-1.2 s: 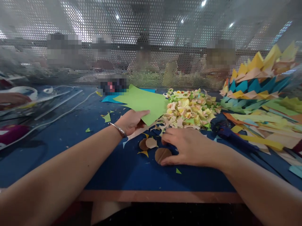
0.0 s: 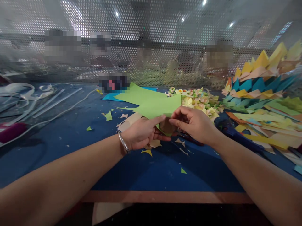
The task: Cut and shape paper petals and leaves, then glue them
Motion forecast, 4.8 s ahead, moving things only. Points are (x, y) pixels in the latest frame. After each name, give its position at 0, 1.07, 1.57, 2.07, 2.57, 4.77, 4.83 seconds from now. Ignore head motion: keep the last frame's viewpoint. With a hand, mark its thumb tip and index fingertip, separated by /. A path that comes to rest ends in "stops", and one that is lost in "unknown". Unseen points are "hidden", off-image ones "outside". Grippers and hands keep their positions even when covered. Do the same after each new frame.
light green paper sheet: (157, 109) (157, 108) (158, 108) (156, 107) (152, 103) (155, 107) (154, 106)
large brown cardboard circle template: (167, 127) (166, 124) (165, 119) (165, 119) (159, 113) (164, 112) (164, 111)
small dark red-handled scissors: (193, 140) (193, 140) (193, 140) (193, 140) (187, 135) (172, 125) (172, 124)
left hand: (167, 116)/(176, 123) (171, 124)/(170, 128) (170, 119)/(173, 123) (169, 121)/(168, 129) (164, 114)/(162, 118) (170, 110)/(166, 116) (169, 110)/(165, 115)
right hand: (168, 123)/(172, 122) (168, 119)/(176, 122) (170, 113)/(176, 120) (170, 116)/(174, 118) (173, 124)/(178, 126) (172, 119)/(178, 123) (171, 117)/(175, 121)

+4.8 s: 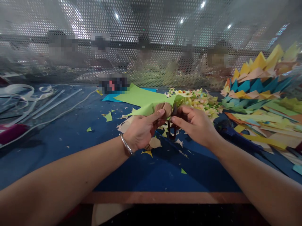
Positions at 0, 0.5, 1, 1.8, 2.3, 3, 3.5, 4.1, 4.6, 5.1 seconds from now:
light green paper sheet: (155, 107) (153, 104) (153, 105) (152, 106) (150, 102) (147, 100) (150, 100) stops
small dark red-handled scissors: (172, 125) (175, 120) (176, 118) (176, 114) (175, 114) (174, 115) stops
left hand: (169, 111)/(165, 115) (165, 108)/(162, 110) unknown
right hand: (171, 118)/(175, 122) (174, 107)/(171, 119) (171, 108)/(178, 124) (174, 106)/(177, 121) (174, 108)/(178, 122) (172, 109)/(177, 123) stops

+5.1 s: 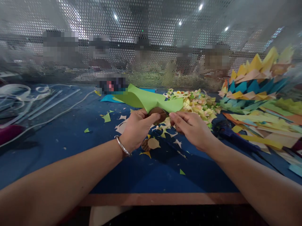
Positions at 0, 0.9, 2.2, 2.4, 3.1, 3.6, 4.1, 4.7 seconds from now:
light green paper sheet: (148, 100) (148, 101) (148, 93) (149, 94) (157, 101) (155, 104) stops
large brown cardboard circle template: (158, 115) (160, 117) (159, 118) (160, 118) (159, 121) stops
left hand: (164, 116)/(167, 117) (167, 119)/(171, 116) (164, 120)/(166, 122) (163, 121)/(165, 123) (159, 124)/(160, 127) (159, 126)/(159, 129) (159, 128)/(160, 129) (162, 130)/(161, 131)
right hand: (170, 112)/(175, 128) (171, 114)/(177, 127) (172, 115)/(182, 127) (172, 115)/(181, 127) (171, 120)/(183, 129) (171, 121)/(178, 129) (171, 121)/(178, 130) (163, 128)/(171, 126)

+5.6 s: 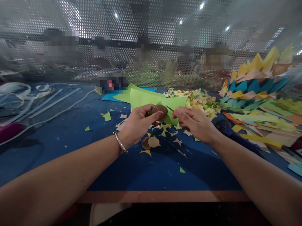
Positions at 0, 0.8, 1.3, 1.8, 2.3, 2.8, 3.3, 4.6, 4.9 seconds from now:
large brown cardboard circle template: (159, 113) (166, 120) (167, 120) (167, 120) (165, 119) (164, 117) (165, 117) (163, 120) (165, 118)
small dark red-handled scissors: (174, 112) (175, 115) (175, 115) (175, 116) (175, 115) (176, 114) (176, 113) (179, 114) (180, 112)
left hand: (164, 114)/(164, 115) (172, 123)/(172, 127) (173, 124)/(172, 127) (173, 124)/(171, 129) (171, 123)/(170, 126) (171, 122)/(170, 124) (170, 123)/(171, 123) (171, 125)/(164, 127) (170, 119)/(170, 120)
right hand: (174, 111)/(177, 123) (174, 114)/(180, 129) (175, 114)/(181, 128) (175, 114)/(182, 128) (175, 114)/(185, 128) (175, 113)/(186, 127) (175, 113)/(185, 127) (169, 119)/(175, 124) (169, 120)/(175, 122)

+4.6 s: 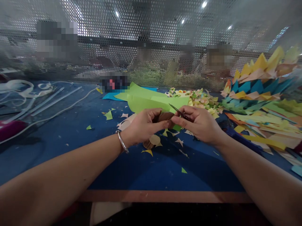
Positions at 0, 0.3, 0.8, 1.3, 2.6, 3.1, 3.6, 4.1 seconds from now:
small dark red-handled scissors: (181, 114) (183, 112) (176, 115) stops
left hand: (174, 125)/(166, 127) (173, 119)/(172, 120) (173, 119)/(173, 124) (174, 123)/(172, 129) (173, 126)/(170, 130) (174, 125)/(172, 130) (172, 127)/(169, 131) (171, 128)/(169, 131)
right hand: (172, 119)/(177, 123) (171, 120)/(177, 122) (176, 113)/(187, 126) (176, 116)/(188, 128) (175, 119)/(189, 130) (177, 117)/(188, 129) (175, 119)/(189, 130) (175, 119)/(189, 130)

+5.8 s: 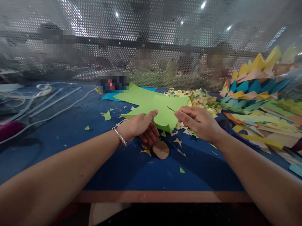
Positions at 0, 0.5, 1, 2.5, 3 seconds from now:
light green paper sheet: (158, 110) (142, 101) (128, 93) (125, 99) (125, 99)
small dark red-handled scissors: (176, 112) (176, 112) (174, 112) (179, 109) (173, 122)
right hand: (174, 114)/(186, 124) (174, 113)/(188, 124) (172, 113)/(180, 124) (176, 104)/(181, 117) (165, 126)/(179, 128)

